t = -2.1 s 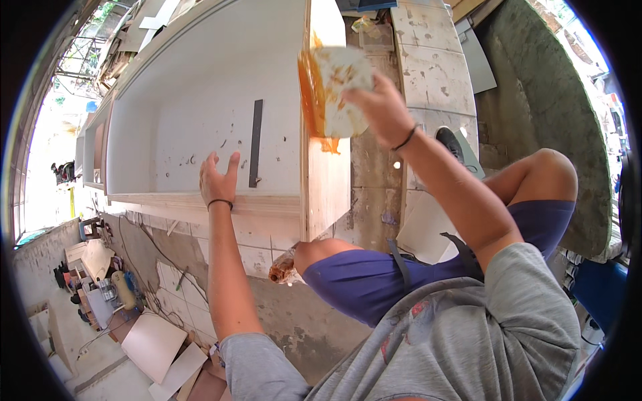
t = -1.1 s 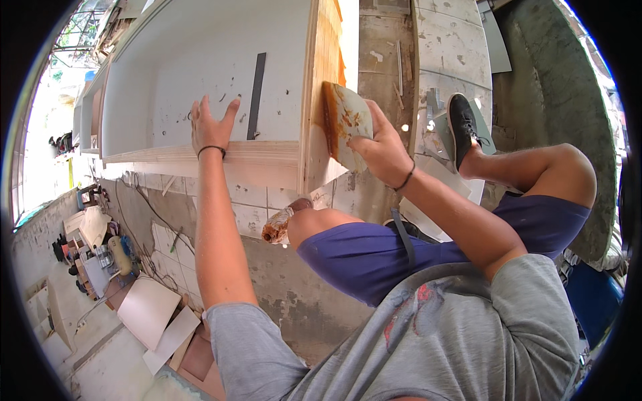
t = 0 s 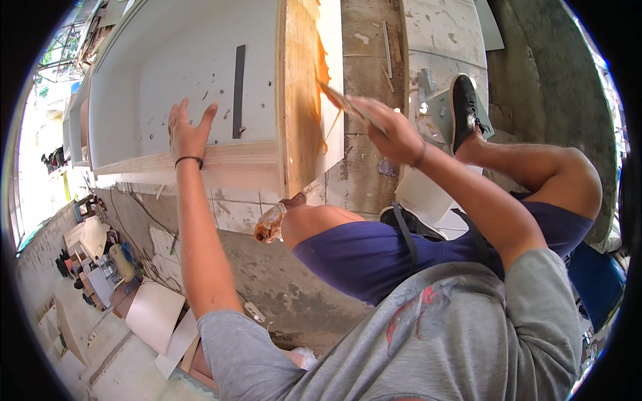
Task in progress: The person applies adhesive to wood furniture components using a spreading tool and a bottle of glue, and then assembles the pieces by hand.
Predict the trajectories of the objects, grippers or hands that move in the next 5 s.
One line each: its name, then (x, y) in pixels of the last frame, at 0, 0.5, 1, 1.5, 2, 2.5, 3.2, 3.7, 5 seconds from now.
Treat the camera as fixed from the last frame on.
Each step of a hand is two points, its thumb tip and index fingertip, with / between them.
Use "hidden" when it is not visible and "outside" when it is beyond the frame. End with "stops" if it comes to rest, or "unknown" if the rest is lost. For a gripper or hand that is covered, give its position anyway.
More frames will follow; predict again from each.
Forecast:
glue-stained white spreader: (349, 106) (349, 168) (345, 192) (339, 141) (348, 114) (351, 160) (340, 8) (349, 121) (360, 57)
left hand: (215, 107)/(183, 100) (211, 112)/(182, 104) (206, 115)/(179, 109) (199, 118)/(176, 114) (192, 121)/(172, 119) (186, 124)/(167, 122) (198, 121)/(174, 119) (205, 115)/(179, 114) (211, 112)/(184, 111)
right hand: (371, 136)/(345, 108) (377, 175)/(352, 161) (366, 196)/(341, 191) (358, 157)/(337, 138) (367, 135)/(347, 115) (364, 171)/(345, 164) (350, 39)/(342, 21) (354, 126)/(347, 112) (365, 52)/(359, 46)

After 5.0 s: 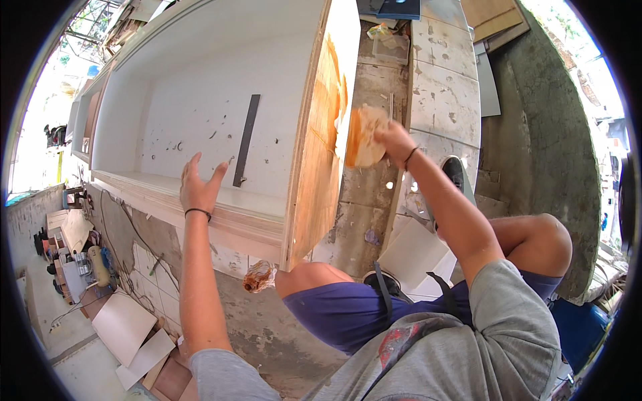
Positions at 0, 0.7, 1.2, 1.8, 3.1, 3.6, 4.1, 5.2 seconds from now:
glue-stained white spreader: (366, 136) (361, 42) (365, 81) (331, 26) (348, 40) (370, 28) outside (370, 5)
left hand: (224, 165)/(198, 154) (225, 164)/(199, 153) (220, 169)/(197, 160) (207, 188)/(185, 186) (220, 195)/(195, 196) (222, 193)/(195, 193) (222, 196)/(196, 195) (223, 198)/(197, 198)
right hand: (371, 133)/(366, 126) (384, 48)/(379, 36) (367, 82)/(364, 74) (363, 24)/(350, 10) (356, 30)/(348, 28) (377, 23)/(370, 20) outside outside

